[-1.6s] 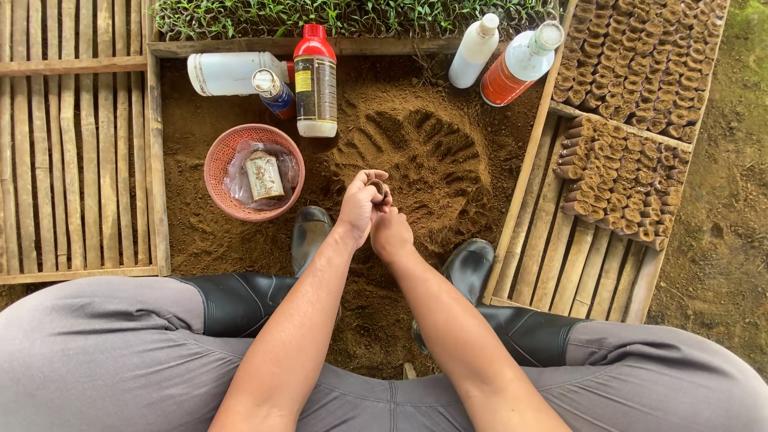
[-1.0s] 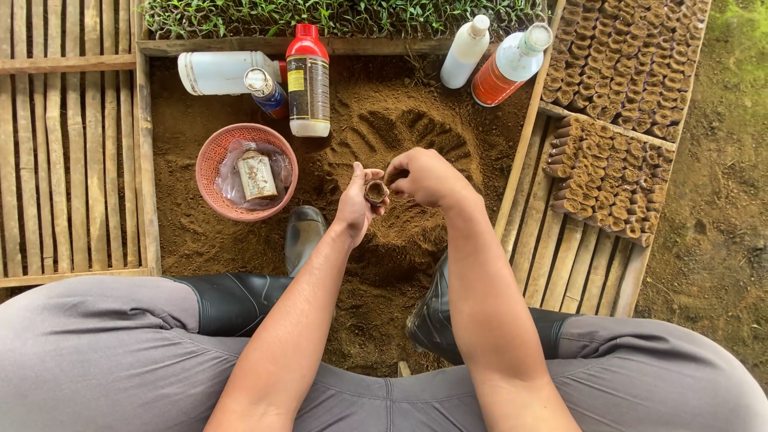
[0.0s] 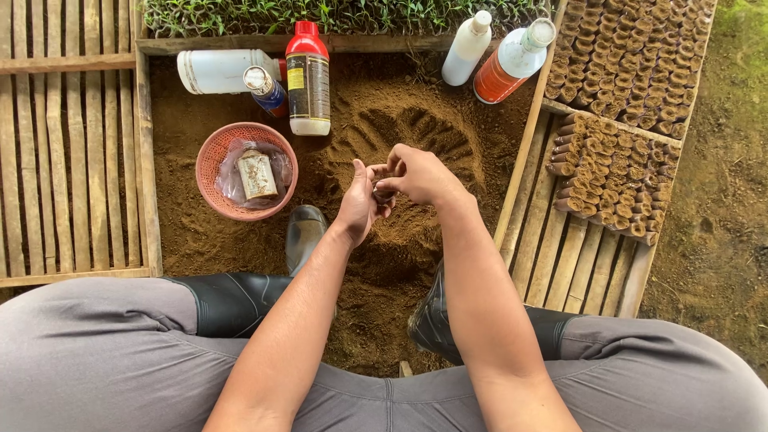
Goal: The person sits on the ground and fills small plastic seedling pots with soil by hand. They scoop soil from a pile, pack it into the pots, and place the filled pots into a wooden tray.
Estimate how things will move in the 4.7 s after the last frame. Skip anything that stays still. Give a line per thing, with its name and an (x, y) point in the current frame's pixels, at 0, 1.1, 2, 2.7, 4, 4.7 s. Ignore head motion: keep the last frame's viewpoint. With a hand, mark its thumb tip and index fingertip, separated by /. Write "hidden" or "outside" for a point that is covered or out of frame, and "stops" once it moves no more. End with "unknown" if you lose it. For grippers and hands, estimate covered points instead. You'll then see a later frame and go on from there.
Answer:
left hand: (353, 160)/(394, 169) (407, 204)/(384, 149) (410, 199)/(403, 175) (395, 188)/(387, 172) (386, 197)/(391, 176) (391, 194)/(391, 172)
right hand: (380, 188)/(390, 173) (384, 191)/(387, 179) (389, 189)/(402, 177) (401, 211)/(402, 208) (387, 181)/(374, 178) (395, 167)/(380, 172)

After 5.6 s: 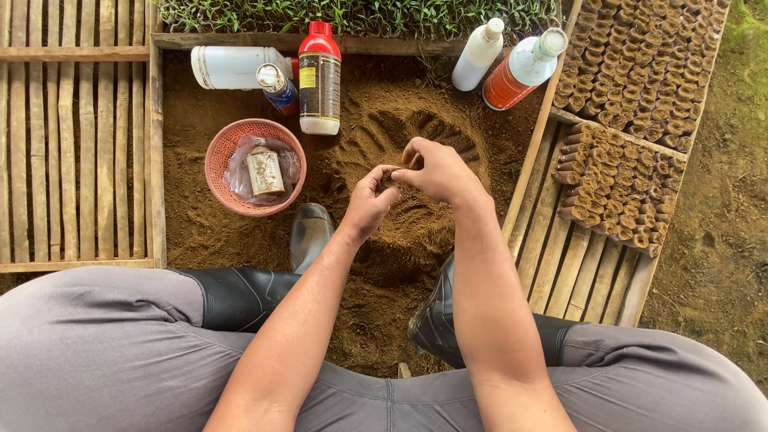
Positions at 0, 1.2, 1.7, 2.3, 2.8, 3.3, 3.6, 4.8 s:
left hand: (398, 187)/(404, 173) (408, 199)/(408, 175) (404, 197)/(406, 176) (414, 196)/(407, 173) (412, 191)/(408, 173) (412, 192)/(406, 170) (410, 190)/(403, 174) (396, 183)/(389, 166)
right hand: (391, 178)/(403, 165) (396, 171)/(402, 169) (385, 185)/(392, 170) (396, 183)/(404, 163) (393, 182)/(396, 163) (390, 181)/(391, 162) (390, 177)/(394, 163) (398, 191)/(404, 182)

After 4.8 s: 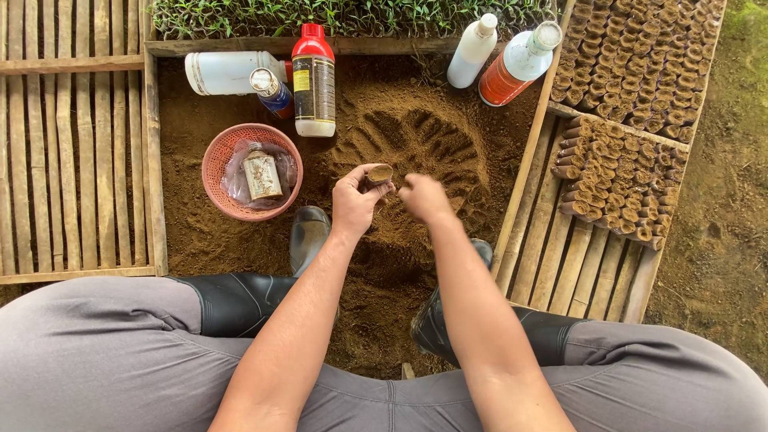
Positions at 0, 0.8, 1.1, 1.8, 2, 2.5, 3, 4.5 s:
small soil-filled plastic seedling pot: (378, 178) (382, 190) (386, 187) (385, 191) (388, 194) (387, 192) (381, 188) (374, 180)
left hand: (392, 184)/(385, 167) (375, 168)/(388, 164) (371, 167)/(392, 167) (367, 161)/(400, 170) (367, 159)/(403, 169) (368, 161)/(404, 170) (405, 194)/(403, 171) (388, 179)/(383, 169)
right hand: (396, 191)/(402, 183) (419, 184)/(407, 180) (402, 172)/(394, 158) (388, 173)/(396, 151) (377, 189)/(387, 157) (386, 185)/(394, 155) (385, 186)/(390, 158) (374, 171)/(379, 155)

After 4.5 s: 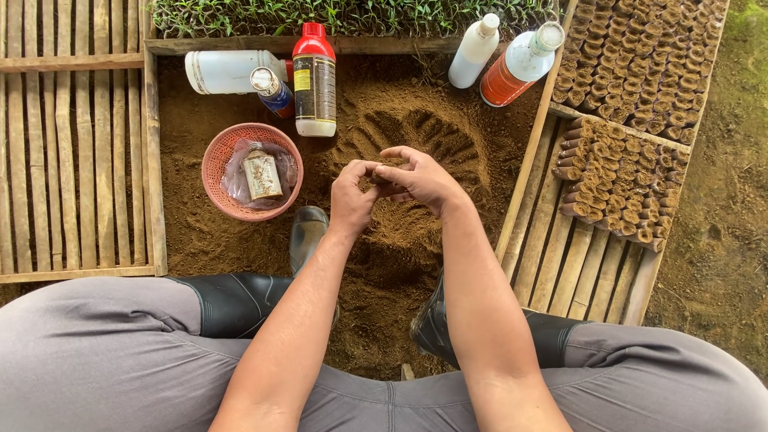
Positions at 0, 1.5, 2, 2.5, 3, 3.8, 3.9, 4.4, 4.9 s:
small soil-filled plastic seedling pot: (376, 180) (399, 156) (513, 148) (560, 188) (572, 178) stops
left hand: (389, 180)/(385, 170) (406, 157)/(400, 141) (493, 167)/(485, 147) (554, 165)/(553, 170) (588, 154)/(578, 166) (583, 150)/(568, 165) (579, 151)/(565, 165) (565, 156)/(550, 165) (464, 126)/(452, 131)
right hand: (376, 171)/(380, 155) (400, 152)/(410, 145) (522, 141)/(533, 142) (569, 184)/(573, 191) (573, 182)/(568, 190) (580, 177)/(571, 192) (580, 177)/(569, 192) (579, 186)/(566, 185) (478, 111)/(478, 98)

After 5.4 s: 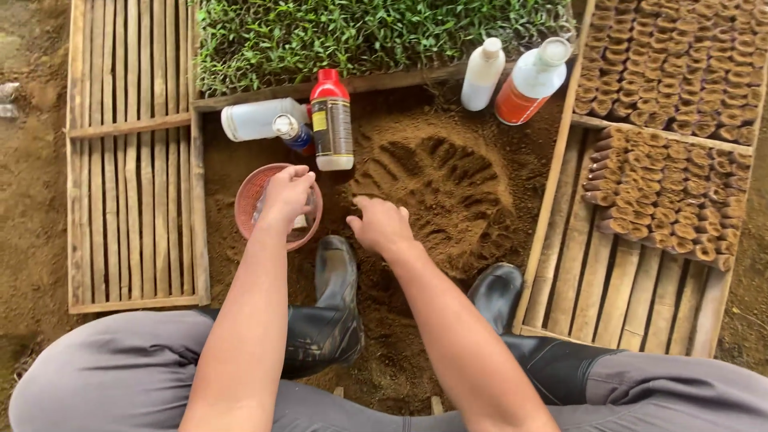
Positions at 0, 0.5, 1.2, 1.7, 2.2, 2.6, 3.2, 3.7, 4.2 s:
small translucent plastic seedling pot: hidden hidden hidden (260, 200) (327, 197) (393, 213) (419, 218) (401, 209) (398, 206)
left hand: (317, 175)/(309, 170) (263, 202)/(258, 192) (257, 206)/(260, 208) (263, 201)/(265, 200) (327, 207)/(330, 201) (383, 226)/(385, 223) (407, 216)/(411, 216) (401, 216)/(403, 204) (397, 208)/(398, 197)
right hand: (348, 217)/(352, 201) (310, 217)/(312, 205) (298, 222)/(298, 213) (295, 218)/(293, 207) (335, 203)/(331, 193) (394, 226)/(386, 204) (424, 219)/(422, 210) (404, 218)/(404, 213) (404, 215)/(402, 215)

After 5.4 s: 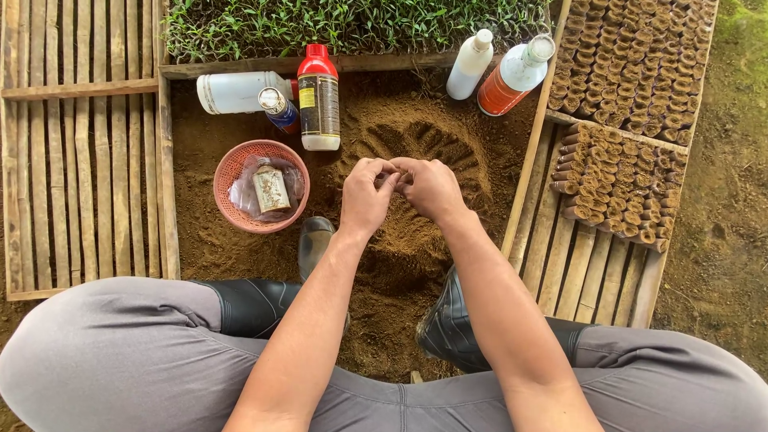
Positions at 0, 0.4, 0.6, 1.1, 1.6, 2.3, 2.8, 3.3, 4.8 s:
small translucent plastic seedling pot: (397, 178) (390, 179) (382, 187) (381, 186) (395, 195) (407, 182) (398, 174) (394, 168) (373, 161)
left hand: (397, 174)/(398, 172) (386, 177)/(388, 179) (383, 183)/(385, 185) (380, 203)/(383, 182) (391, 215)/(400, 195) (405, 206)/(414, 186) (400, 202)/(404, 175) (397, 197)/(402, 170) (379, 187)/(381, 162)
right hand: (395, 181)/(389, 171) (391, 185)/(383, 175) (364, 216)/(365, 192) (366, 239)/(366, 219) (465, 197)/(483, 180) (471, 165)/(480, 153) (476, 135)/(469, 124) (434, 154)/(423, 156) (378, 129)/(373, 136)

